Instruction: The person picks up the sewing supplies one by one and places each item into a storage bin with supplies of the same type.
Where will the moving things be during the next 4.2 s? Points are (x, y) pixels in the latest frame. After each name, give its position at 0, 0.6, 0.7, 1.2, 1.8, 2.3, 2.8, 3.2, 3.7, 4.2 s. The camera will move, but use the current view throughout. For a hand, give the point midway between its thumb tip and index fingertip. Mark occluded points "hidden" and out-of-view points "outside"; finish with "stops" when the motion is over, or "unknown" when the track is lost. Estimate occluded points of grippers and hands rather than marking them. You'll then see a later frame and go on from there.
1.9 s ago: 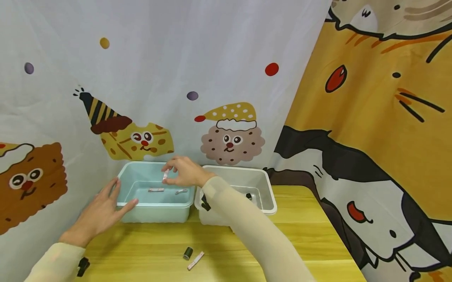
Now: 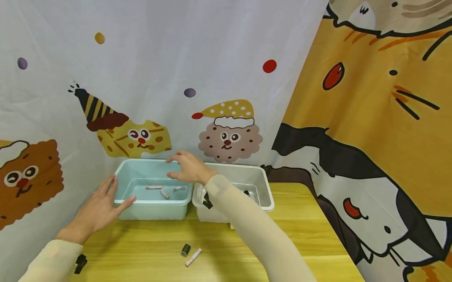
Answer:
right hand: (166, 169) (175, 176) (177, 178) (182, 191) (189, 209) (200, 221) (214, 230) (227, 234) (232, 235) (234, 237)

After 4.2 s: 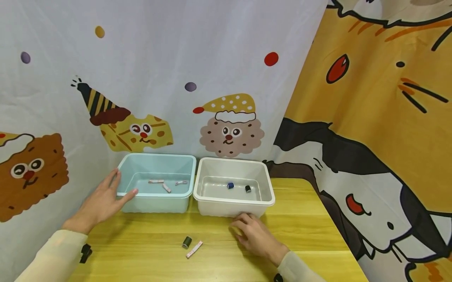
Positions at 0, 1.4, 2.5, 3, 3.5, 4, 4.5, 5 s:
yellow thread spool: hidden (233, 232) (231, 232) (230, 227) (229, 223) (227, 218) (226, 202) (225, 184)
right hand: (234, 232) (232, 234) (231, 233) (229, 229) (227, 225) (225, 220) (225, 204) (223, 185)

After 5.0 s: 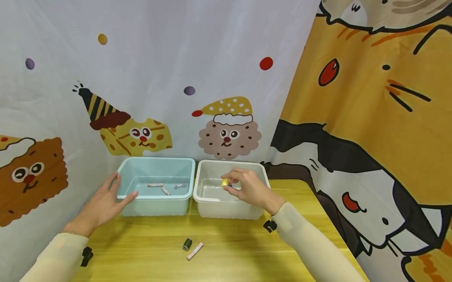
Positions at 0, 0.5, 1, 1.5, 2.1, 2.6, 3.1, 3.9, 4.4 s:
yellow thread spool: (225, 182) (223, 170) (220, 166) (219, 163) (218, 194) stops
right hand: (223, 185) (221, 173) (218, 168) (217, 165) (220, 166) (223, 163) (222, 168) (218, 193) (213, 213)

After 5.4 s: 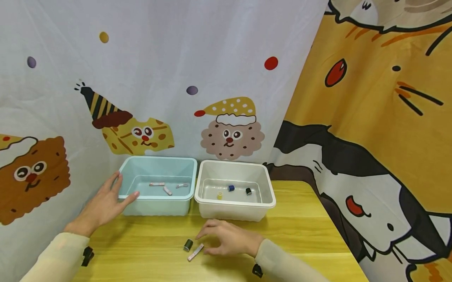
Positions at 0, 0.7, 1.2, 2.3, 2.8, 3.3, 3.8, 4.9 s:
long pink-white needle packet: (196, 252) (196, 252) (196, 254) (196, 250) (192, 239) (183, 226) (177, 212) (173, 180)
right hand: (201, 248) (197, 256) (198, 255) (199, 250) (196, 240) (188, 228) (182, 213) (177, 182)

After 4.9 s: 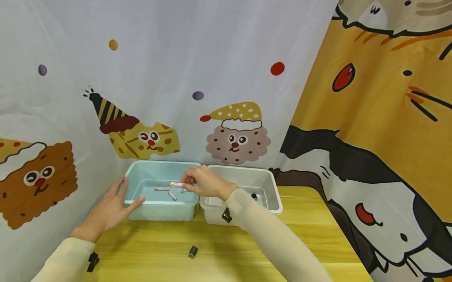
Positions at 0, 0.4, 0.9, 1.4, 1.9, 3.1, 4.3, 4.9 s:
long pink-white needle packet: (178, 185) (177, 177) (174, 172) (174, 168) (181, 195) stops
right hand: (182, 187) (180, 179) (176, 174) (177, 171) (176, 169) (180, 175) (187, 202) (188, 218)

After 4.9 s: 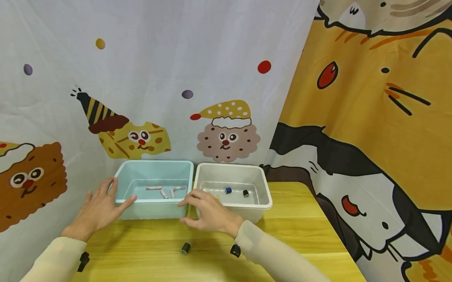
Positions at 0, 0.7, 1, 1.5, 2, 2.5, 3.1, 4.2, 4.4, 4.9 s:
dark green thread spool: (186, 248) (186, 248) (186, 248) (186, 248) (186, 248) (186, 246) (185, 241) (185, 223) (187, 217) (198, 201)
right hand: (180, 215) (179, 239) (180, 249) (181, 255) (182, 254) (182, 253) (182, 246) (182, 228) (184, 223) (194, 206)

